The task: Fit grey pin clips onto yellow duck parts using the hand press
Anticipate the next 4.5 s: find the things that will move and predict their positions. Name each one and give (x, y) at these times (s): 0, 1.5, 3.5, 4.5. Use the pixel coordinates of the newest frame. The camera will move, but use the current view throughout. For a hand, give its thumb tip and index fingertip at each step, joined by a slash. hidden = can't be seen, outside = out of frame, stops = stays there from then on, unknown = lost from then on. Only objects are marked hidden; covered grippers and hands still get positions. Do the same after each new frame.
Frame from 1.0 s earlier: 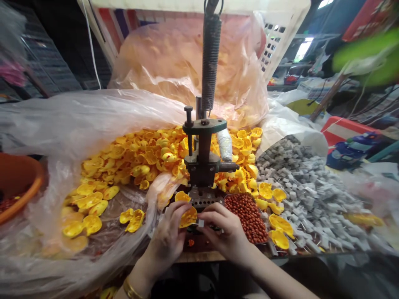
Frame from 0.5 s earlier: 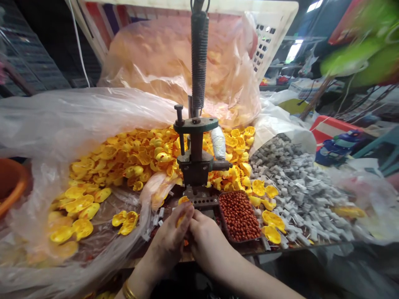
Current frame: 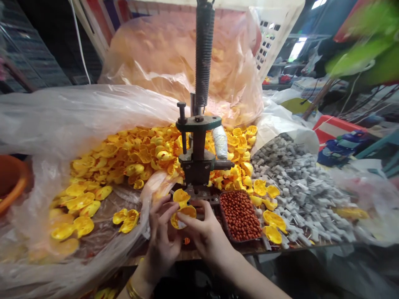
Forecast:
yellow duck shell: (183, 210) (186, 192) hidden hidden
yellow duck shell: (126, 219) (126, 219) (138, 208) (188, 213)
left hand: (175, 225)/(180, 205) (191, 198)/(191, 196) (145, 211)/(135, 201) (184, 227)/(186, 209)
right hand: (187, 228)/(174, 218) (203, 202)/(204, 201) (252, 163)/(257, 160) (196, 231)/(192, 227)

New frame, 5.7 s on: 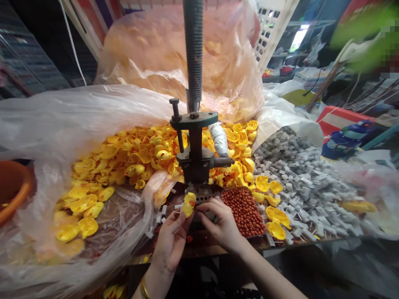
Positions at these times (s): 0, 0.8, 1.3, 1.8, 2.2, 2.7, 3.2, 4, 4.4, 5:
tape-wrapped press lever: (219, 139) (219, 139) (219, 139) (231, 117) (222, 121) (218, 140) stops
yellow duck shell: (188, 204) (187, 204) (192, 191) (196, 192) (189, 194) hidden hidden hidden hidden hidden
yellow duck shell: hidden hidden hidden hidden hidden (135, 184) (148, 194) (181, 220) (182, 224) (183, 228)
grey pin clip: (186, 208) (187, 206) (193, 195) (196, 195) hidden hidden hidden hidden hidden hidden
grey pin clip: hidden hidden hidden hidden hidden hidden (264, 162) (214, 211) (200, 228) (190, 242)
left hand: (186, 212)/(184, 209) (185, 212)/(182, 205) (195, 197)/(189, 193) (196, 201)/(192, 196) (188, 199)/(186, 196) (141, 189)/(143, 188) unknown
right hand: (200, 212)/(195, 213) (197, 210)/(194, 208) (224, 163)/(220, 166) (245, 62)/(227, 99) (231, 78)/(218, 99) (257, 159)/(254, 157) (263, 163)/(263, 159) (219, 203)/(216, 195) (200, 226)/(201, 216) (185, 231)/(186, 220)

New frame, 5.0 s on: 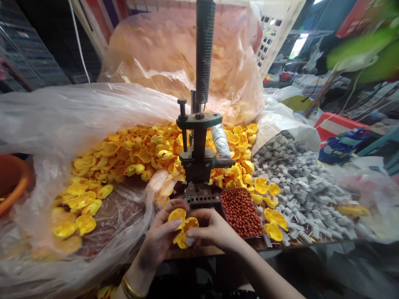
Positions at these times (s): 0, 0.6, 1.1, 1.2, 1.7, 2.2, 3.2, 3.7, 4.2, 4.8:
tape-wrapped press lever: (220, 140) (220, 140) (220, 140) (220, 140) (220, 140) (220, 140) (245, 118) (220, 140) stops
yellow duck shell: (183, 227) (186, 205) (185, 206) (187, 205) (184, 205) (188, 204) (198, 192) (168, 212) hidden hidden
yellow duck shell: hidden hidden hidden hidden hidden hidden hidden (134, 169) (134, 169) (128, 185)
grey pin clip: (190, 241) hidden hidden hidden hidden hidden (196, 195) hidden hidden hidden
left hand: (185, 223)/(185, 207) (182, 208)/(183, 205) (182, 209)/(184, 207) (183, 208)/(185, 207) (181, 208)/(182, 206) (186, 208)/(189, 205) (197, 198)/(198, 201) (163, 213)/(161, 217) (152, 176)/(149, 171) (127, 189)/(123, 184)
right hand: (185, 230)/(186, 219) (234, 199)/(233, 203) (228, 201)/(226, 205) (219, 203)/(217, 206) (232, 204)/(230, 207) (198, 213)/(194, 212) (225, 104)/(229, 118) (222, 117)/(217, 125) (255, 163)/(256, 163) (257, 163)/(258, 163)

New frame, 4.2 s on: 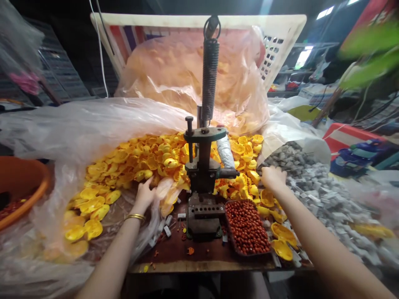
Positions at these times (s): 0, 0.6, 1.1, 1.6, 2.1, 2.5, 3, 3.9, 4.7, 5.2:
yellow duck shell: (143, 175) (135, 192) (123, 201) (176, 216) (183, 221) (182, 223) (184, 225) (184, 223) (181, 218) (188, 216)
yellow duck shell: hidden (126, 190) (111, 199) (125, 210) stops
grey pin clip: hidden hidden (262, 176) (255, 184) (237, 203) (242, 206) (247, 203) (238, 203) (181, 231) (183, 220)
left hand: (158, 184)/(155, 178) (134, 196)/(131, 191) (129, 211)/(123, 205) (184, 229)/(173, 209) (187, 233)/(176, 217) (188, 236)/(177, 221) (188, 238)/(179, 223) (190, 235)/(179, 221) (185, 234)/(184, 225) (186, 221)/(185, 215)
right hand: (262, 174)/(262, 174) (263, 174)/(265, 174) (267, 176)/(267, 174) (256, 183)/(253, 184) (238, 198)/(237, 202) (241, 198)/(242, 207) (243, 197)/(244, 205) (239, 204)/(235, 204) (227, 226)/(222, 225) (232, 216)/(230, 219)

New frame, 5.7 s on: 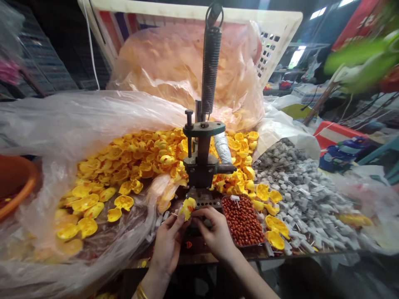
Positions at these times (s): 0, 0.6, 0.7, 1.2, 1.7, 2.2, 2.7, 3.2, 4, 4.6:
tape-wrapped press lever: (223, 148) (223, 148) (223, 148) (242, 126) (223, 146) stops
yellow duck shell: (188, 208) (198, 197) (199, 196) (197, 197) hidden hidden hidden hidden hidden hidden
yellow duck shell: (120, 207) (120, 207) (120, 207) (120, 207) (120, 207) (179, 225) (188, 234) (191, 233) (193, 236) (184, 210)
grey pin clip: (188, 207) (195, 198) (196, 199) hidden hidden hidden hidden hidden hidden hidden
grey pin clip: (235, 198) (235, 198) (235, 198) (235, 198) (233, 196) (209, 211) (208, 243) hidden hidden hidden
left hand: (187, 214)/(186, 210) (198, 200)/(201, 197) (199, 201)/(201, 199) (199, 199)/(200, 198) (118, 214)/(117, 203) (164, 239)/(182, 224) (173, 237)/(191, 237) (174, 235)/(193, 236) (182, 239)/(197, 236) (185, 217)/(182, 210)
right hand: (197, 217)/(191, 218) (234, 158)/(231, 164) (232, 138)/(227, 146) (233, 105)/(229, 116) (237, 196)/(237, 199) (215, 211)/(214, 207) (214, 240)/(205, 244) (209, 244)/(199, 248) (199, 248)/(190, 238) (234, 201)/(232, 207)

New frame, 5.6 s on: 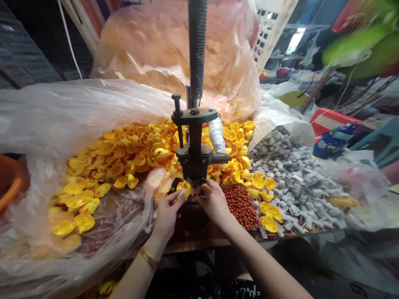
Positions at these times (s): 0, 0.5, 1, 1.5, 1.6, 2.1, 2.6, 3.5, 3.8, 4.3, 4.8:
tape-wrapped press lever: (217, 135) (221, 126) (220, 125) (217, 137) stops
yellow duck shell: (184, 189) (196, 191) (186, 189) hidden hidden hidden hidden hidden hidden hidden hidden
yellow duck shell: hidden (124, 183) (124, 183) (128, 181) (129, 180) (115, 187) (147, 200) (190, 219) (190, 222) (189, 212) (180, 201)
yellow duck shell: hidden hidden hidden hidden hidden (126, 202) (115, 207) stops
grey pin clip: hidden hidden hidden hidden hidden (253, 159) (237, 170) hidden hidden (195, 224) (176, 208)
left hand: (188, 194)/(189, 190) (197, 195)/(197, 194) (183, 192)/(184, 195) (137, 184)/(136, 181) (140, 183)/(139, 179) (123, 192)/(118, 194) (154, 207)/(145, 196) (175, 236)/(184, 240) (174, 232)/(182, 239) (179, 225)/(179, 199) (180, 210)/(176, 203)
right hand: (196, 200)/(199, 198) (228, 88)/(209, 105) (223, 90)/(212, 100) (253, 161)/(253, 160) (253, 161)/(252, 160) (252, 159)/(255, 160) (237, 167)/(238, 166) (200, 214)/(199, 218) (197, 216)/(198, 218) (189, 217)/(196, 215) (228, 194)/(226, 199)

